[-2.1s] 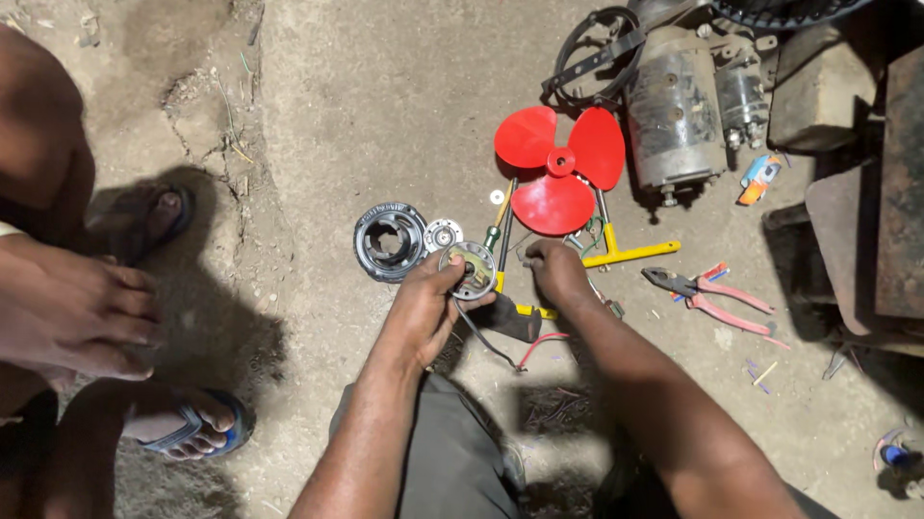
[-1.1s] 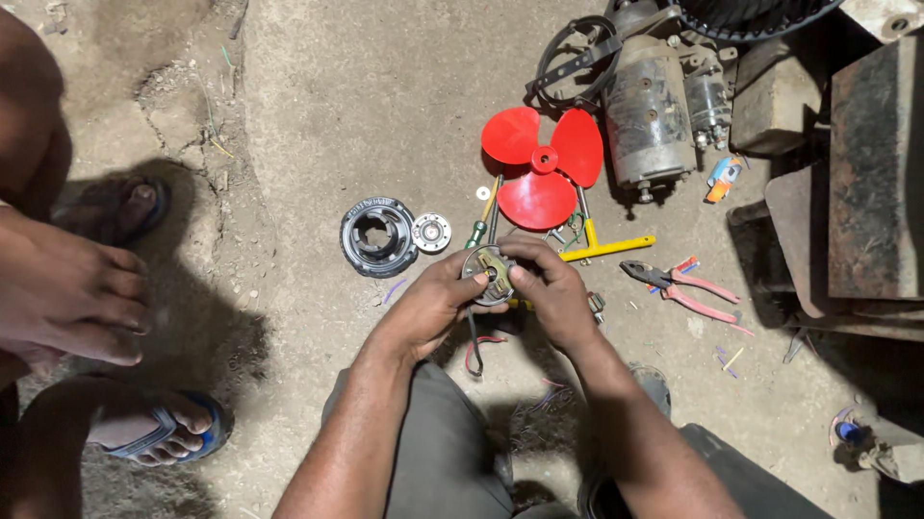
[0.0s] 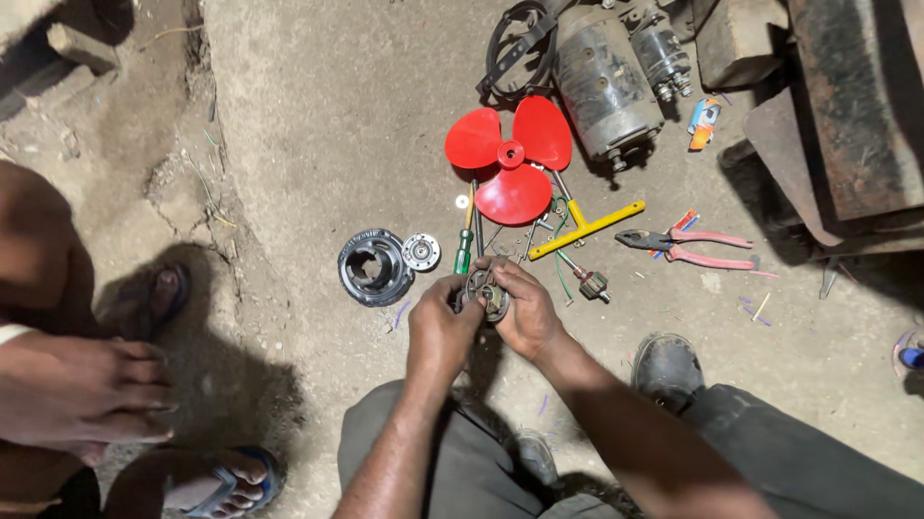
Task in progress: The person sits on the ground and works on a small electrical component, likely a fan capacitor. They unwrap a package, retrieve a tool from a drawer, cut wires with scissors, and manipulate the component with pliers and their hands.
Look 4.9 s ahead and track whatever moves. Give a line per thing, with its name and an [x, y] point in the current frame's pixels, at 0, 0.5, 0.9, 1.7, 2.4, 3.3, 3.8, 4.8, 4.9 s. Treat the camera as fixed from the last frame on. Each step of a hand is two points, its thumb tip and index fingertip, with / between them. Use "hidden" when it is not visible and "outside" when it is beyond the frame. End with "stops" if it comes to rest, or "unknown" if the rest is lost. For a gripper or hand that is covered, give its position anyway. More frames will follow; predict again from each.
round metal motor end cap with wires: [484, 296] [484, 277] [480, 285] [465, 251] [478, 261] [499, 280] [523, 260] stops
left hand: [478, 298]/[462, 277] [519, 322]/[496, 286] [506, 303]/[461, 262] [452, 255]/[467, 247] [472, 269]/[478, 246] [488, 273]/[486, 252] [528, 274]/[511, 221] [524, 277]/[501, 232] [532, 280]/[503, 234]
right hand: [497, 269]/[481, 260] [498, 251]/[474, 242] [494, 254]/[468, 253] [522, 244]/[519, 241] [480, 263]/[482, 228] [494, 271]/[497, 259] [547, 262]/[545, 254] [532, 256]/[532, 248] [535, 258]/[532, 251]

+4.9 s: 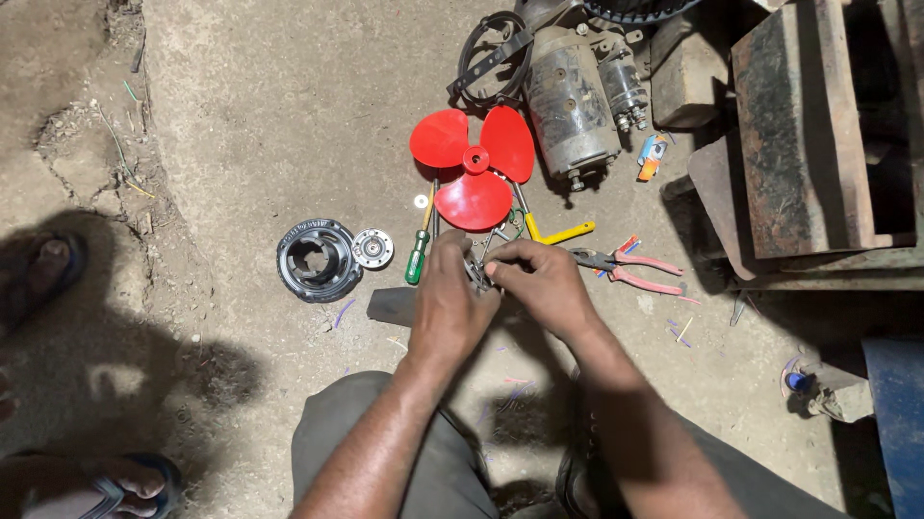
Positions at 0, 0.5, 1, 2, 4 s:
round metal motor end cap with wires: [478, 270] [475, 259] [479, 257] [475, 291] hidden
pink-handled pliers: [618, 267] [621, 264] [621, 274] [651, 351] [651, 351]
left hand: [486, 289]/[463, 241] [498, 269]/[473, 225] [473, 248]/[473, 216] [480, 243]/[511, 256] unknown
right hand: [491, 268]/[489, 261] [616, 253]/[629, 231] [632, 293]/[648, 284] outside outside

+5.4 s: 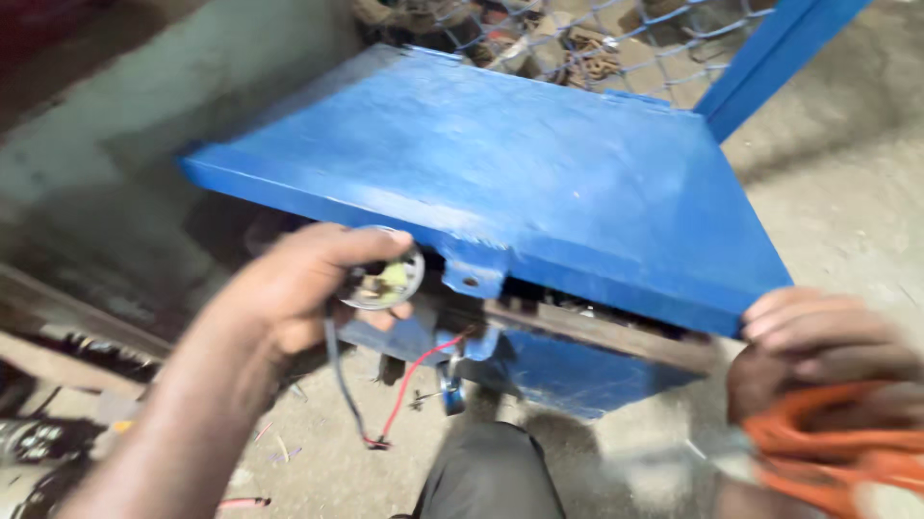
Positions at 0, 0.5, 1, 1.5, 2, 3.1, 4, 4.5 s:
round metal motor end cap with wires: [381, 274] [215, 466] outside outside outside outside outside outside
blue metal toolbox lid: [498, 180] [554, 192] [353, 174] [353, 174] hidden hidden hidden hidden
orange-handled scissors: [772, 454] [702, 372] outside outside outside [195, 481] outside outside
left hand: [385, 243]/[401, 263] [39, 382]/[130, 356] outside outside outside outside outside outside
right hand: [843, 384]/[807, 351] [695, 410]/[720, 340] [223, 513]/[177, 492] outside outside outside/[238, 476] outside/[195, 494] outside/[197, 484]

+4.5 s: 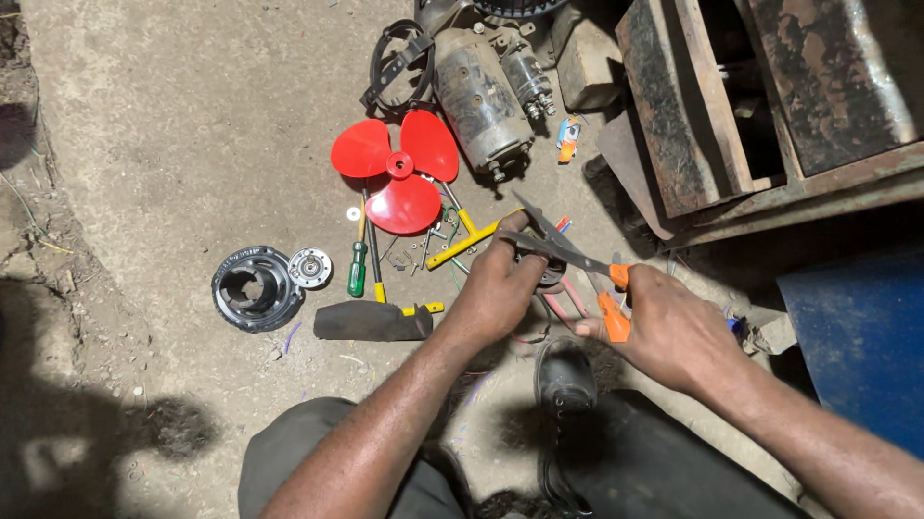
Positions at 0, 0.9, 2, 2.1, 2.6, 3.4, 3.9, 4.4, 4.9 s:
round metal motor end cap with wires: [540, 264] [533, 268] [504, 298] [499, 307] [484, 299] [524, 318] [533, 311] [500, 284] [504, 277]
orange-handled scissors: [592, 271] [584, 277] [555, 320] [546, 332] [565, 340] [544, 282] [571, 265] [610, 291] [584, 307]
left hand: [538, 252]/[527, 215] [544, 251]/[537, 219] [508, 288]/[504, 275] [501, 295]/[496, 277] [488, 301]/[491, 271] [539, 346]/[519, 286] [550, 328]/[525, 285] [535, 312]/[486, 253] [537, 313]/[495, 238]
right hand: [578, 330]/[636, 289] [572, 333]/[620, 288] [539, 358]/[566, 348] [535, 363]/[560, 364] [554, 376]/[577, 348] [534, 328]/[546, 313] [554, 300]/[547, 303] [584, 328]/[598, 316] [581, 371]/[606, 300]

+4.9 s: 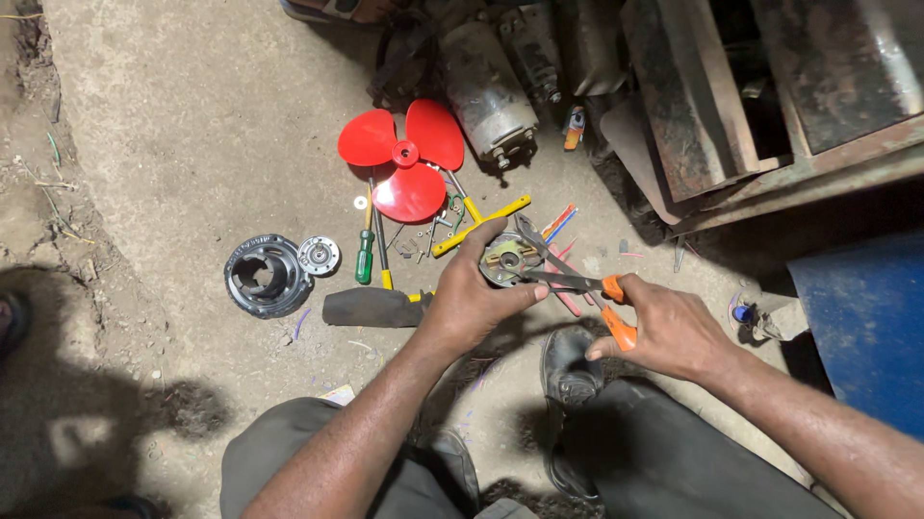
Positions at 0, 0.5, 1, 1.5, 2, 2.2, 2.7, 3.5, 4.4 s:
round metal motor end cap with wires: [510, 259] [520, 267] [497, 288] [484, 314] [463, 297] [455, 296] [526, 301] [544, 322] [539, 338]
orange-handled scissors: [589, 287] [578, 289] [561, 329] [534, 348] [601, 332] [556, 294] [536, 280] stops
dark gray sandpaper piece: [375, 308] [375, 308] [375, 308] [375, 308] [375, 308] [375, 308] [375, 308] [392, 306] [510, 308]
left hand: [542, 294]/[501, 222] [552, 298]/[523, 230] [523, 314]/[490, 272] [505, 331]/[470, 285] [485, 323]/[454, 266] [478, 324]/[445, 269] [540, 302]/[523, 285] [347, 300]/[339, 313] [508, 330]/[504, 299]
right hand: [588, 354]/[613, 284] [573, 355]/[607, 303] [552, 371]/[568, 344] [539, 375]/[557, 395] [600, 361]/[612, 356] [557, 329]/[580, 316] [552, 290]/[527, 286] [547, 316]/[525, 316] [548, 337]/[525, 333]

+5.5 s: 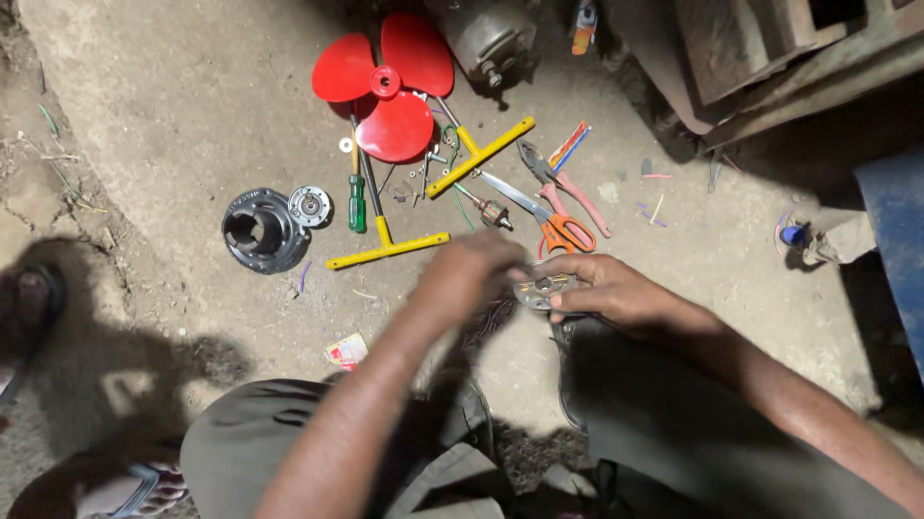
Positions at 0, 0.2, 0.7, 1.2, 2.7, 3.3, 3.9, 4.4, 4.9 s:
round metal motor end cap with wires: [546, 287] [548, 295] [560, 304] [561, 309] [564, 300] [540, 253] hidden hidden hidden
dark gray sandpaper piece: [498, 274] [497, 276] [533, 284] [505, 282] [378, 338] stops
left hand: [514, 280]/[512, 261] [513, 276]/[520, 261] [551, 301]/[559, 282] [550, 277]/[557, 261] [552, 286]/[557, 265] [503, 246]/[503, 235] [511, 140]/[505, 140] [577, 166]/[587, 180] [589, 55]/[604, 118]
right hand: [556, 309]/[533, 289] [553, 310]/[526, 288] [566, 335]/[541, 309] [573, 337]/[550, 316] [578, 336]/[554, 305] [544, 297]/[533, 253] unknown

